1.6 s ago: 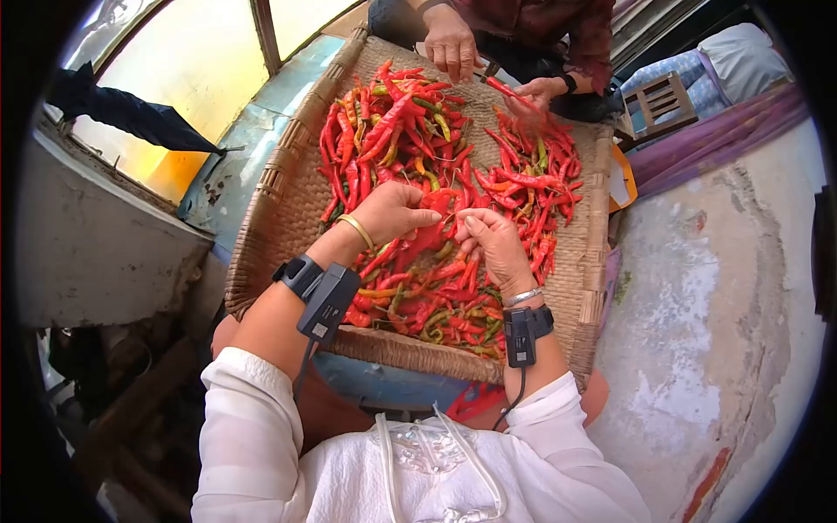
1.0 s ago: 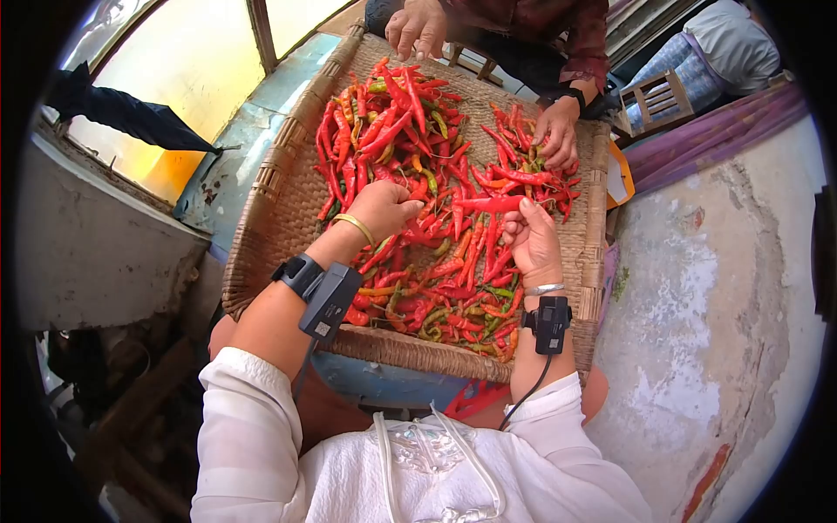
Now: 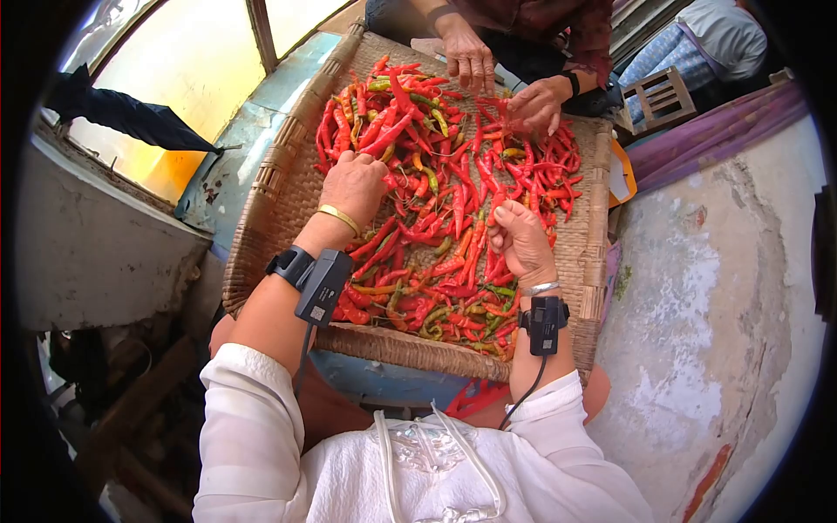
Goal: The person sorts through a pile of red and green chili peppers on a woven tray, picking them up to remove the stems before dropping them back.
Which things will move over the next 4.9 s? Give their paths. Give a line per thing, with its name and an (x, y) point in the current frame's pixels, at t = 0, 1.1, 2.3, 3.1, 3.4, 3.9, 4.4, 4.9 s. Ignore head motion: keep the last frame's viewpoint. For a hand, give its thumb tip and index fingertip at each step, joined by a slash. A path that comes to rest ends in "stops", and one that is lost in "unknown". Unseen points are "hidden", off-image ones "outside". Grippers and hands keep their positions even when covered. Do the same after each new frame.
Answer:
left hand: (382, 184)/(380, 178) (431, 211)/(428, 206) (457, 229)/(456, 237) (353, 192)/(347, 164) (367, 194)/(349, 165) (360, 196)/(348, 179) (373, 211)/(366, 195) (428, 255)/(432, 244)
right hand: (503, 207)/(499, 217) (491, 204)/(485, 204) (347, 360)/(330, 347) (397, 256)/(409, 227) (396, 261)/(399, 252) (396, 260)/(398, 252) (424, 239)/(421, 236) (453, 220)/(439, 228)

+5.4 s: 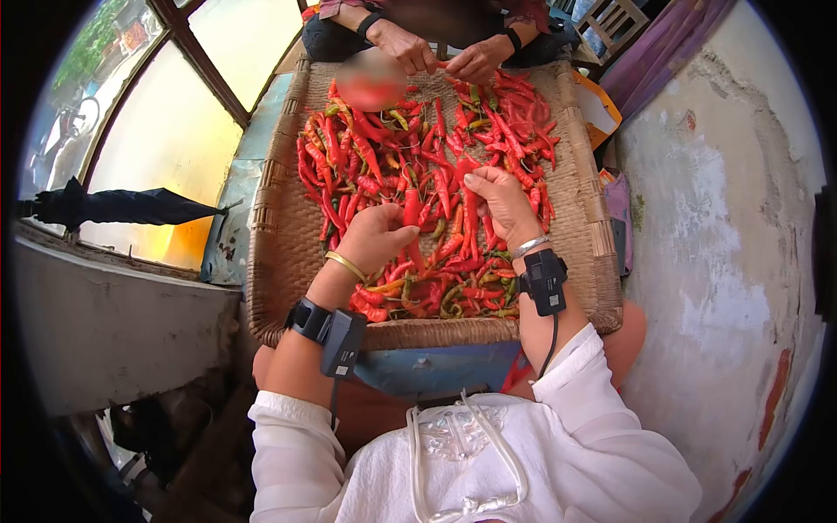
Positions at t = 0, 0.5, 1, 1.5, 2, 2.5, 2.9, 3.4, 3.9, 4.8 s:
left hand: (416, 229)/(412, 227) (418, 241)/(411, 245) unknown
right hand: (470, 173)/(467, 174) (417, 214)/(413, 223) (442, 211)/(447, 189) (459, 186)/(457, 189) (504, 176)/(497, 172) (412, 238)/(407, 226) (419, 211)/(414, 209) (473, 173)/(471, 176) (422, 215)/(418, 210) (532, 145)/(525, 149)

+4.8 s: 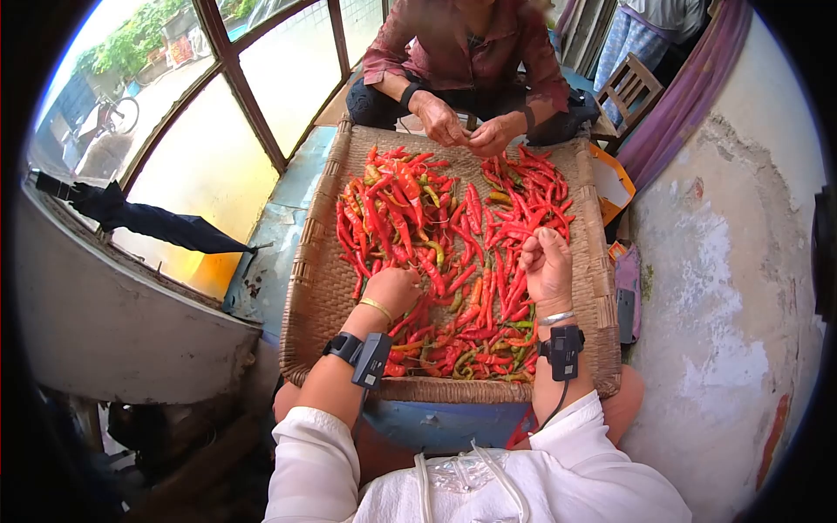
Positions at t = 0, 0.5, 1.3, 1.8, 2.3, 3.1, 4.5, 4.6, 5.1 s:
light green chili pepper: hidden hidden hidden (412, 218) (438, 283) (430, 285) (458, 301) (458, 301) (543, 234)
long curved yellow-green chili pepper: hidden hidden hidden hidden (434, 231) (435, 264) stops
left hand: (416, 290)/(413, 284) (405, 236)/(382, 210) (418, 220)/(376, 181) (411, 218)/(389, 186) (437, 287)/(432, 239) (421, 289)/(420, 265) (461, 306)/(464, 305) (459, 309)/(464, 309) (448, 303)/(442, 288)
right hand: (546, 230)/(540, 233) (484, 256)/(477, 248) (474, 264)/(466, 257) (480, 259)/(472, 255) (466, 270)/(462, 265) (485, 280)/(479, 281) (515, 264)/(503, 266) (484, 287)/(472, 285) (541, 251)/(533, 249)

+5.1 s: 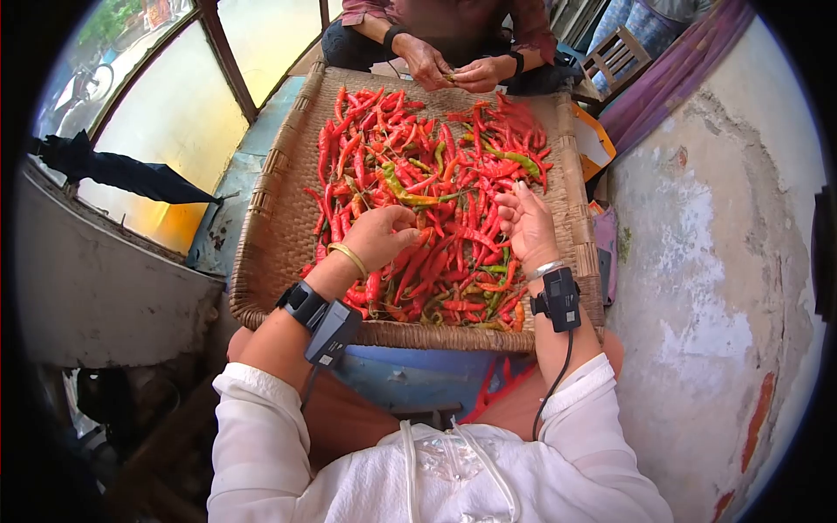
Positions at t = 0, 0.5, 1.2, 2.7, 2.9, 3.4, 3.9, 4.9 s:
long curved yellow-green chili pepper: (404, 194) (403, 198) (525, 166) (525, 166) (525, 166) (525, 166) (525, 166) hidden
left hand: (416, 235)/(410, 220) (398, 224)/(399, 201) (399, 234)/(392, 222) (396, 247)/(386, 246) (399, 245)/(394, 237) (417, 238)/(423, 208) (403, 245)/(395, 237) (419, 254)/(417, 246)
right hand: (518, 185)/(510, 185) (419, 220)/(424, 212) (528, 187)/(515, 189) (506, 184)/(499, 182) (427, 217)/(430, 199) (431, 239)/(424, 234) (541, 179)/(542, 166) (424, 239)/(419, 227)

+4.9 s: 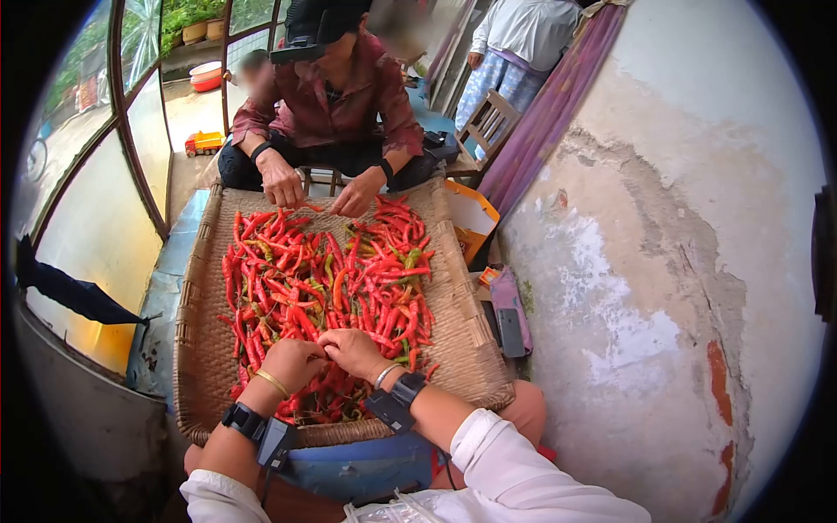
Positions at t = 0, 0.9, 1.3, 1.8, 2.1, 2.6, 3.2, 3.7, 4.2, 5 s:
slender red chili pepper: hidden hidden hidden hidden (317, 341) (396, 273) (396, 275) (396, 275) hidden hidden
thick red chili pepper: hidden hidden hidden hidden hidden hidden (321, 341) (340, 335) (384, 263) hidden
left hand: (322, 364)/(320, 357) (326, 366)/(324, 356) (315, 372)/(309, 359) (315, 380)/(309, 369) (317, 348)/(315, 334) (315, 352)/(304, 345) (319, 375)/(315, 367) (331, 353)/(325, 343) (329, 377)/(322, 372) (321, 381)/(317, 377)
right hand: (326, 349)/(320, 339) (375, 287)/(369, 289) (320, 359)/(318, 336) (320, 355)/(331, 350) (321, 344)/(331, 343) (395, 282)/(381, 290) (328, 337)/(326, 325) (345, 316)/(344, 312) (409, 274)/(414, 262) (334, 373)/(325, 365)

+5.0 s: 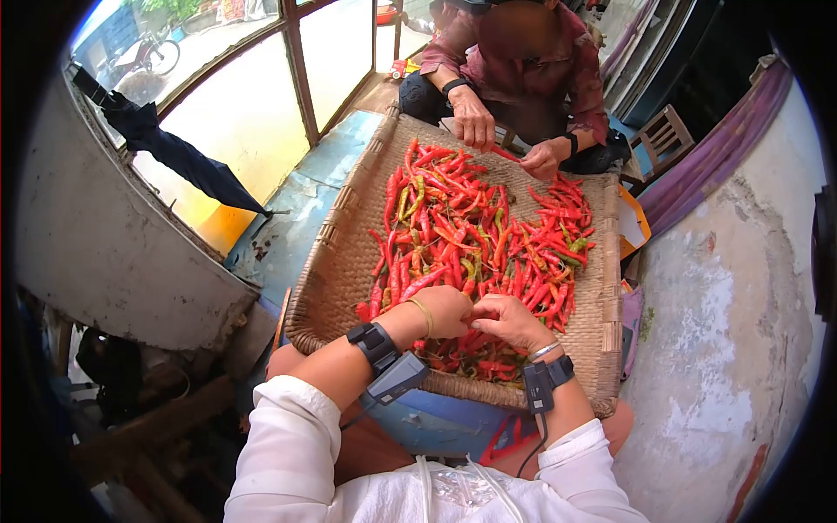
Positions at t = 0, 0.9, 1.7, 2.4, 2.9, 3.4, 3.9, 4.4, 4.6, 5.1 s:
red chili pepper: (472, 318) (532, 247) hidden hidden hidden hidden hidden hidden hidden hidden
long curved red chili pepper: hidden hidden hidden hidden (463, 303) (477, 320) (516, 269) hidden hidden hidden
left hand: (462, 329)/(457, 324) (455, 304)/(449, 295) (448, 308)/(453, 294) (465, 300)/(460, 296) (453, 307)/(457, 291) (478, 300)/(480, 293) (467, 298)/(470, 291) (478, 268)/(476, 252) (474, 266)/(474, 260) (466, 291)/(461, 286)
right hand: (477, 325)/(470, 315) (564, 259)/(556, 245) (475, 313)/(477, 290) (511, 275)/(508, 279) (464, 297)/(462, 283) (492, 279)/(488, 277) (554, 254)/(552, 248) (472, 292)/(464, 289) (477, 289)/(467, 296) (533, 256)/(525, 260)

